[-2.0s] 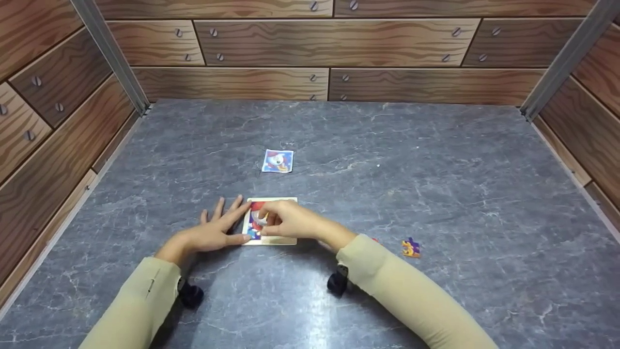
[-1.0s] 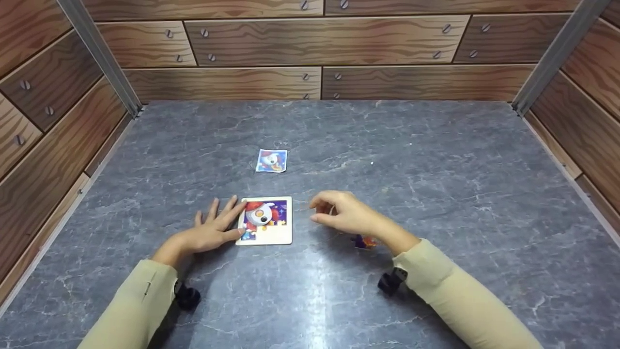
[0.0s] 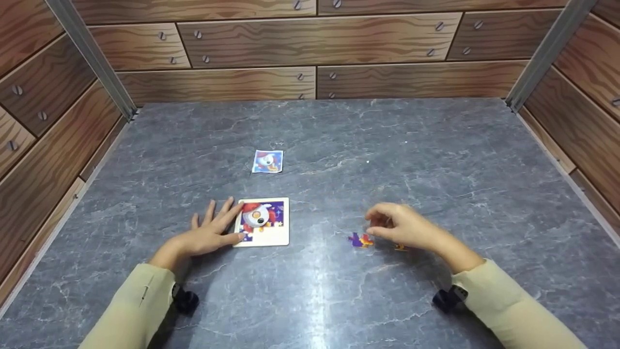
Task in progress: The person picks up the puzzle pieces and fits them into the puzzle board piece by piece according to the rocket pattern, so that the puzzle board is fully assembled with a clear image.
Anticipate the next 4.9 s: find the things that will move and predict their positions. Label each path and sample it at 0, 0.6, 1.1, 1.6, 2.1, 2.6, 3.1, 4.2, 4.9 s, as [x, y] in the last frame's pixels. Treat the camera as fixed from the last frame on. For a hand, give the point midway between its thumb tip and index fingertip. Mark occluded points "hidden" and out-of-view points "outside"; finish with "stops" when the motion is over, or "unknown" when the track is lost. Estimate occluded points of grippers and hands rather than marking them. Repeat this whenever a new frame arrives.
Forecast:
purple, red and orange puzzle piece: [361, 240] [361, 240] [358, 239] [357, 238] [339, 231] [319, 225] [299, 223] [266, 227] [260, 232]
right hand: [373, 230] [372, 245] [371, 244] [371, 241] [354, 234] [334, 230] [315, 228] [283, 232] [280, 237]

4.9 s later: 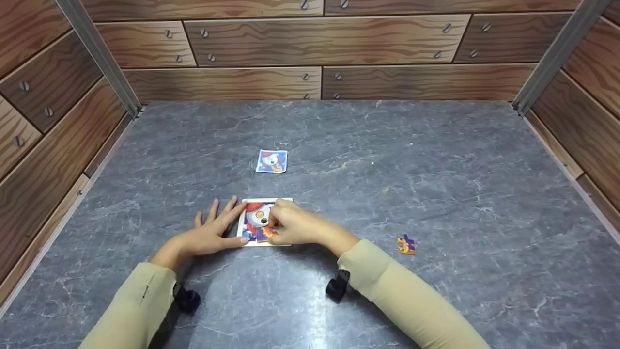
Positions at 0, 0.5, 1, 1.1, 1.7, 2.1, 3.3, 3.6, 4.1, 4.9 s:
right hand: [283, 237] [282, 238] [276, 238] [274, 238] [275, 236] [287, 229] [350, 226] [375, 224] [411, 235] [417, 249]

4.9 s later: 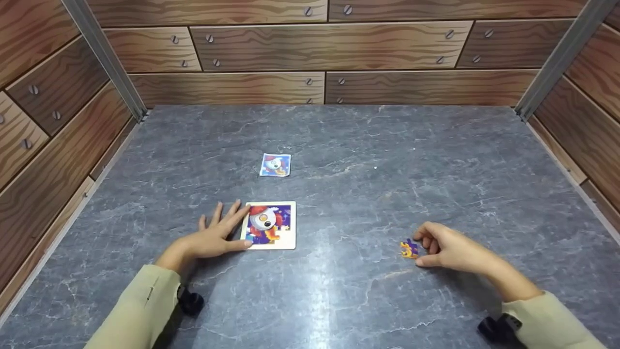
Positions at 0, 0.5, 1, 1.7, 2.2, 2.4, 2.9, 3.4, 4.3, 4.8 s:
yellow and purple puzzle piece: [410, 249] [409, 248] [410, 243] [398, 228] [383, 221] [374, 219] [348, 217] [327, 219] [288, 229] [283, 234]
right hand: [420, 253] [420, 255] [419, 252] [410, 237] [395, 230] [387, 229] [362, 228] [341, 230] [306, 235] [299, 238]

